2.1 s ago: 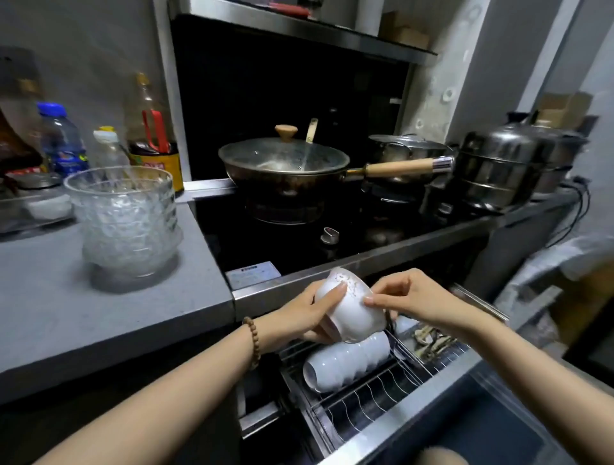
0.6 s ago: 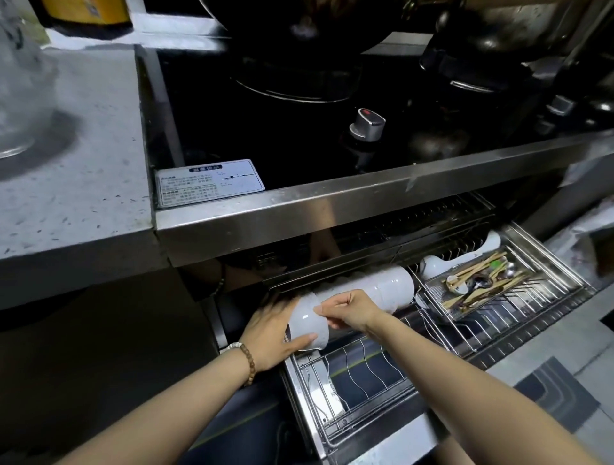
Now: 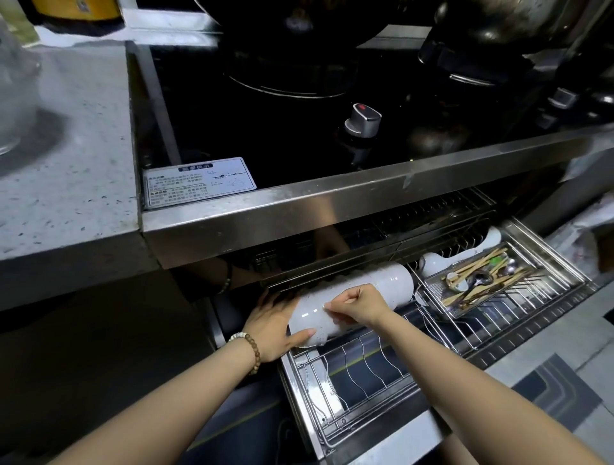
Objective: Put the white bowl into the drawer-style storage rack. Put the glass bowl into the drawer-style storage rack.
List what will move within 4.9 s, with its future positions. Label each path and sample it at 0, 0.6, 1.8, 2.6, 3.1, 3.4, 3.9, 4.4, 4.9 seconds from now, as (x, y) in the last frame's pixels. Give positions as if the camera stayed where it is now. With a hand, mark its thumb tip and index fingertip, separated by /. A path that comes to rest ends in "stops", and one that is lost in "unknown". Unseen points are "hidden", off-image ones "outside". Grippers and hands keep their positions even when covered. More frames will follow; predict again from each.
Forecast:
patterned glass bowl: outside outside outside outside hidden hidden (413, 276) (356, 353) (337, 374)
left hand: (314, 327)/(303, 287) (333, 314)/(318, 277) unknown
right hand: (324, 307)/(330, 311) (384, 302)/(380, 299) unknown

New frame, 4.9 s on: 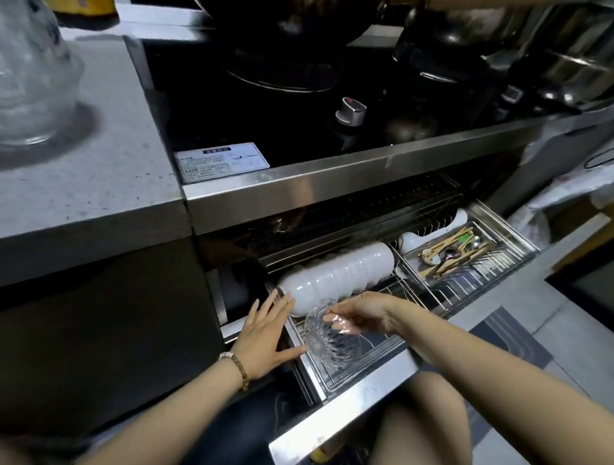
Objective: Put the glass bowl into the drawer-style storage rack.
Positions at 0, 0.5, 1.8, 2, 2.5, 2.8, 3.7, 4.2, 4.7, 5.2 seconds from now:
patterned glass bowl: (332, 335) (322, 343) (325, 349) stops
patterned glass bowl: (19, 38) (19, 38) (19, 38) (19, 38) (19, 38) (19, 38) outside outside (408, 184) (387, 288)
left hand: (309, 344)/(293, 293) (308, 346)/(293, 294) (318, 263)/(309, 223) (283, 168)/(280, 113) outside outside outside unknown
right hand: (330, 312)/(326, 317) (319, 319)/(315, 324) (408, 240)/(396, 200) (386, 164)/(388, 95) outside outside outside unknown

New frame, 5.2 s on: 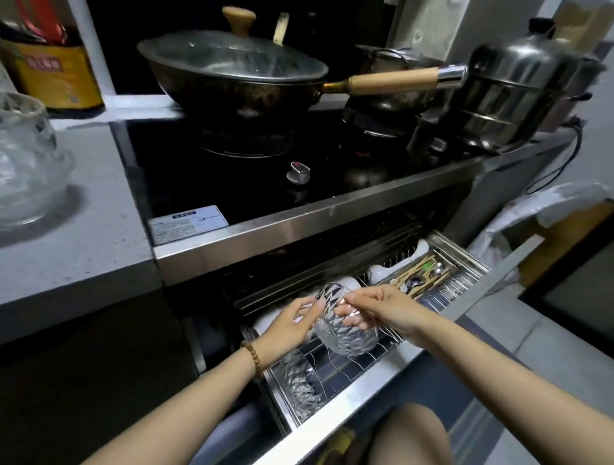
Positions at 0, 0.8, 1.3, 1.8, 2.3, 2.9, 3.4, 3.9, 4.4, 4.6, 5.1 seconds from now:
patterned glass bowl: (344, 319) (326, 360) (313, 371) (312, 370) (320, 368) stops
patterned glass bowl: (14, 134) (14, 134) (14, 134) (14, 134) (14, 134) (14, 134) (14, 134) outside outside outside outside
left hand: (325, 300)/(321, 299) (306, 371)/(280, 317) (307, 370)/(281, 315) (307, 371)/(280, 317) (300, 345)/(281, 309) (280, 217)/(267, 161) outside outside outside outside outside
right hand: (344, 298)/(335, 307) (325, 330)/(320, 337) (314, 344)/(308, 350) (313, 352)/(312, 355) (327, 312)/(328, 304) (321, 216)/(334, 166) (61, 103)/(95, 25) outside outside outside outside/(66, 46)

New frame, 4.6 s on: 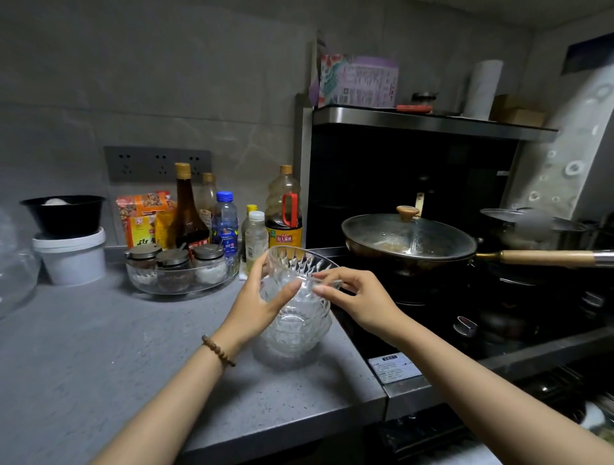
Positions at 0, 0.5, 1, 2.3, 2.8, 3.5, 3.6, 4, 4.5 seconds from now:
patterned glass bowl: (301, 276) (403, 271) (551, 373) outside outside outside stops
left hand: (302, 283)/(277, 246) (415, 268)/(376, 227) (556, 352)/(513, 334) outside outside outside/(475, 447) (515, 464)/(492, 433) (518, 345)/(504, 313) (344, 278)/(334, 248)
right hand: (312, 289)/(315, 294) (439, 278)/(416, 290) (576, 372)/(551, 373) outside outside (541, 458)/(533, 450) (555, 442)/(543, 427) (541, 354)/(529, 323) (388, 299)/(381, 264)

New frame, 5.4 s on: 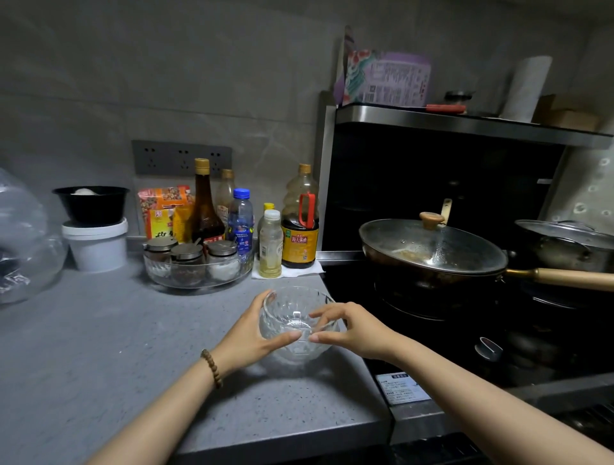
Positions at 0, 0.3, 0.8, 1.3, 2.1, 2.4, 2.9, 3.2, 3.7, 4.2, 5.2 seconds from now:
patterned glass bowl: (296, 317) (304, 293) (417, 293) (584, 411) outside outside outside outside outside stops
left hand: (301, 335)/(276, 288) (315, 301)/(285, 254) (436, 291)/(399, 257) (596, 388)/(556, 382) outside outside outside outside outside outside/(562, 433) (312, 321)/(297, 290)
right hand: (308, 339)/(313, 338) (321, 311)/(318, 311) (453, 303)/(432, 305) (611, 409)/(587, 415) outside outside outside outside outside outside (348, 330)/(348, 294)

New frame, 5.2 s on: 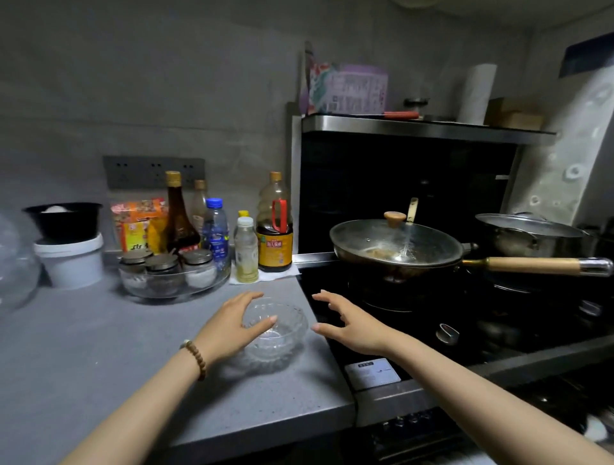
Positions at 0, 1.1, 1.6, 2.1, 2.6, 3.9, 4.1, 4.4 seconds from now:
patterned glass bowl: (272, 327) (266, 310) (372, 297) (552, 399) outside outside outside outside
left hand: (277, 318)/(266, 291) (268, 312)/(256, 284) (371, 280)/(354, 271) (549, 370)/(545, 387) (538, 450)/(520, 456) outside outside outside
right hand: (311, 324)/(312, 292) (278, 319)/(279, 323) (402, 295)/(388, 311) (580, 391)/(562, 404) (564, 452)/(559, 462) outside outside outside

